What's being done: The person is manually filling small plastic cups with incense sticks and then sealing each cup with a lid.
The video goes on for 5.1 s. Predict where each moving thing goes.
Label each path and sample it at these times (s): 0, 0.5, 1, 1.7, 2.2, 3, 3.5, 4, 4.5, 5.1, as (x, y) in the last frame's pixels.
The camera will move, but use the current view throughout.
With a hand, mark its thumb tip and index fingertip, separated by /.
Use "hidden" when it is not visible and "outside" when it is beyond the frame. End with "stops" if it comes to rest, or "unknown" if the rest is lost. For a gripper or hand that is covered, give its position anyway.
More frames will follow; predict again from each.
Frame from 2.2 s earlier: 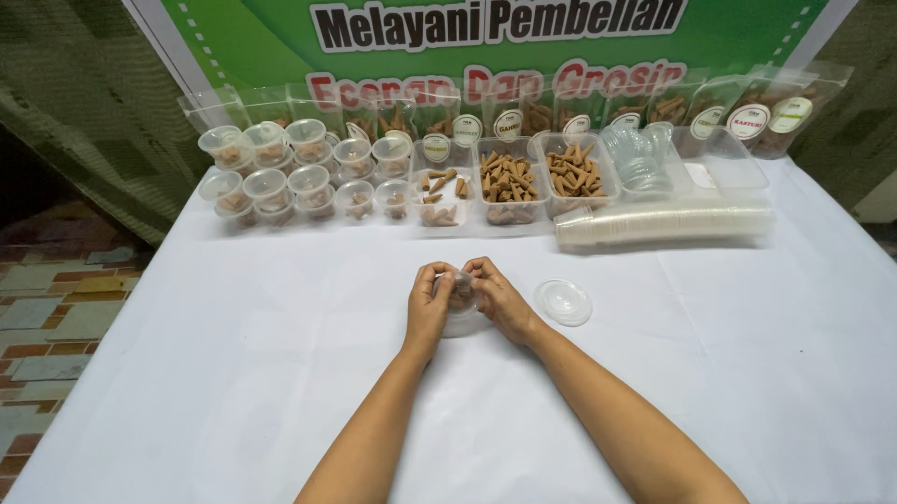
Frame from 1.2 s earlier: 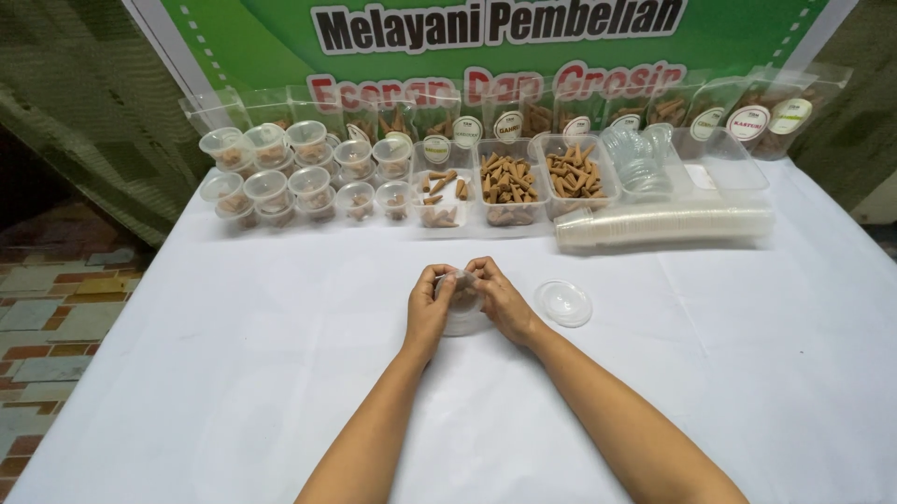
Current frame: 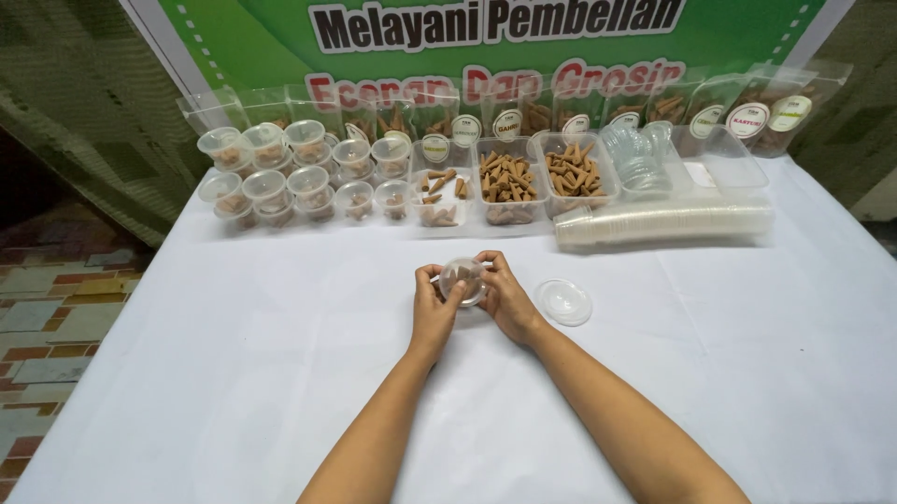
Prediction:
lidded clear plastic cup of incense cones: (461, 283) (463, 282) (464, 281) (459, 291) (458, 289) (462, 281) (460, 273) (460, 277) (460, 275) (439, 250)
left hand: (462, 284)/(445, 273) (458, 281)/(446, 270) (464, 286)/(448, 273) (454, 278)/(458, 274) (452, 276)/(455, 271) (464, 288)/(444, 265) (458, 283)/(437, 259) (463, 287)/(439, 268) (461, 281)/(430, 262) (422, 256)/(413, 255)
right hand: (478, 270)/(472, 259) (478, 268)/(472, 258) (479, 268)/(474, 258) (472, 279)/(465, 271) (472, 278)/(466, 270) (479, 266)/(473, 258) (478, 264)/(475, 254) (477, 266)/(475, 257) (473, 271)/(469, 253) (454, 249)/(453, 238)

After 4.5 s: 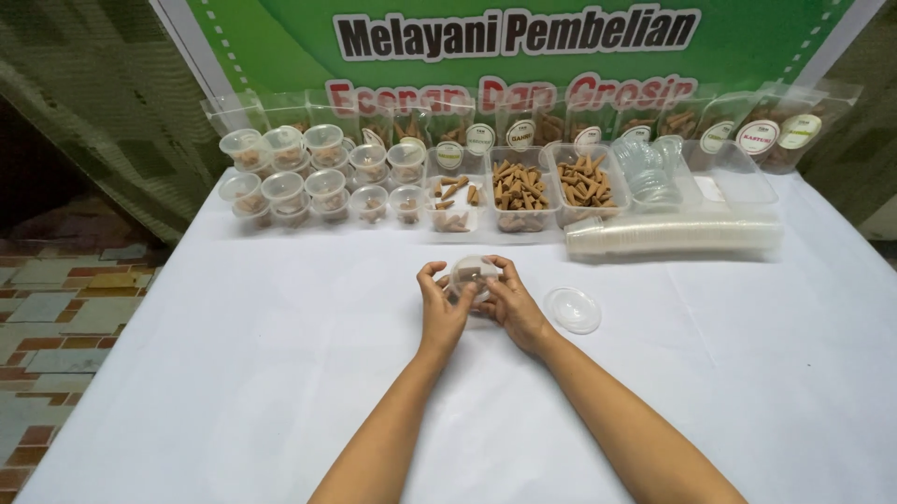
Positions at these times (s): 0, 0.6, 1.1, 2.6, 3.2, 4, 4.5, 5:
lidded clear plastic cup of incense cones: (472, 280) (453, 255) (385, 175) (360, 141) stops
small clear plastic cup: hidden hidden hidden hidden hidden (575, 236) (470, 253) (437, 253)
left hand: (472, 286)/(443, 266) (436, 260)/(427, 259) (377, 191)/(360, 167) (397, 204)/(382, 183) (522, 275)/(527, 250) (568, 256)/(578, 212) (483, 258)/(455, 227) (449, 257)/(419, 233)
right hand: (485, 276)/(481, 258) (467, 254)/(465, 243) (400, 171)/(403, 169) (403, 160)/(402, 154) (611, 227)/(600, 209) (593, 229)/(588, 219) (590, 231)/(595, 218) (592, 224)/(588, 216)

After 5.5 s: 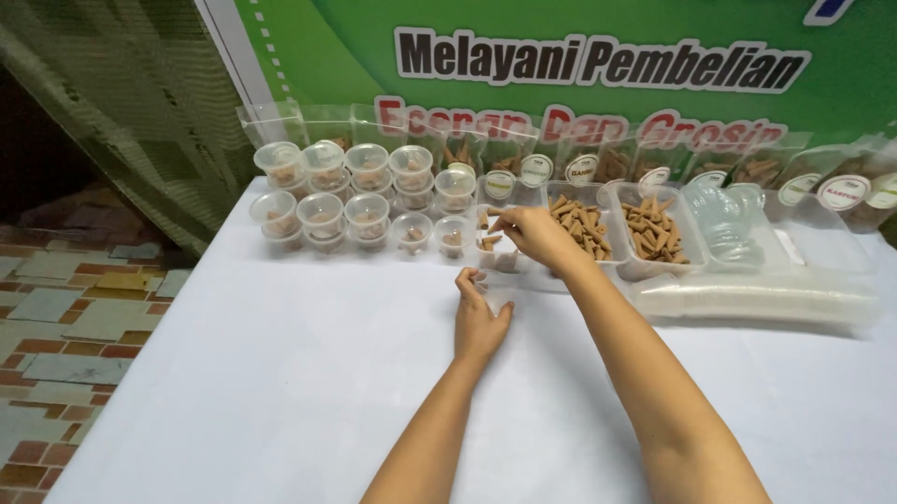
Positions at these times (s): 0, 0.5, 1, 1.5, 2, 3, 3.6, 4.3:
brown incense cone: hidden hidden (486, 244) (493, 284) hidden hidden hidden hidden
right hand: (505, 232)/(499, 230) (497, 248)/(491, 239) (502, 247)/(500, 241) (503, 281)/(504, 279) (502, 257)/(496, 253) (505, 295)/(505, 294) (478, 250)/(476, 242) (479, 253)/(485, 250)

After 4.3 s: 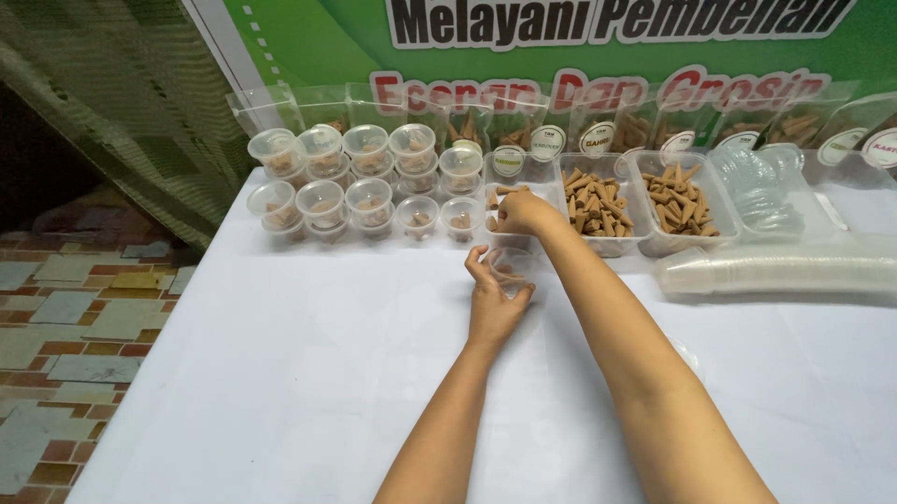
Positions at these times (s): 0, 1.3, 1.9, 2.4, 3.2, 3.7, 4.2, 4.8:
small clear plastic cup: (510, 270) (513, 271) (509, 270) (512, 269) (522, 276) (539, 311) (529, 312) (525, 304)
round clear plastic lid: hidden hidden hidden hidden (647, 337) (568, 302) (532, 299) (526, 296)
left hand: (532, 290)/(490, 250) (540, 286)/(496, 248) (533, 282)/(490, 248) (536, 285)/(490, 248) (543, 292)/(504, 250) (561, 336)/(526, 283) (551, 329)/(524, 294) (531, 305)/(505, 283)
right hand: (494, 232)/(500, 229) (515, 272)/(515, 268) (511, 228)/(506, 220) (523, 235)/(525, 230) (639, 365)/(633, 328) (556, 313)/(574, 268) (550, 296)/(538, 281) (554, 292)/(539, 278)

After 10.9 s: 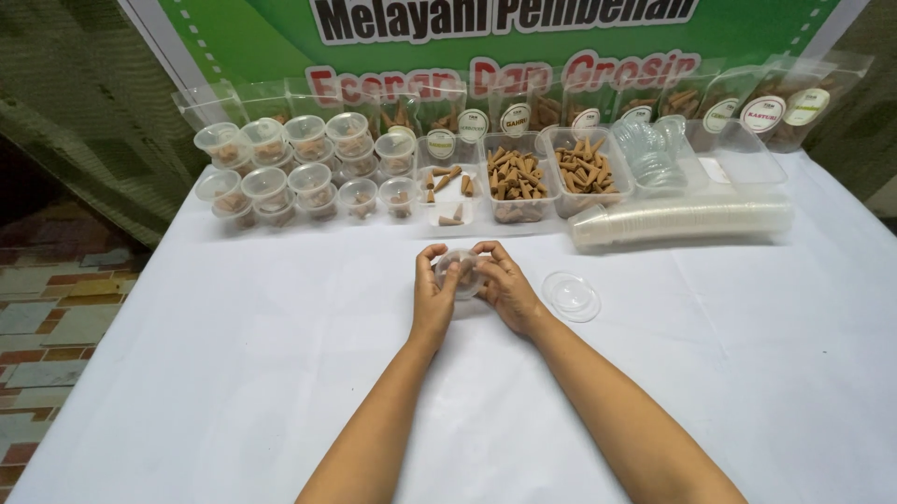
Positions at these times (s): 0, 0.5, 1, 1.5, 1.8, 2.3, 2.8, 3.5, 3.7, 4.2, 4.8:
left hand: (453, 264)/(443, 249) (454, 264)/(455, 255) (452, 263)/(449, 255) (456, 263)/(461, 264) (462, 273)/(440, 259) (458, 266)/(445, 250) (459, 269)/(447, 249) (456, 267)/(450, 259) (455, 264)/(457, 255) (459, 266)/(463, 262) (453, 267)/(437, 254)

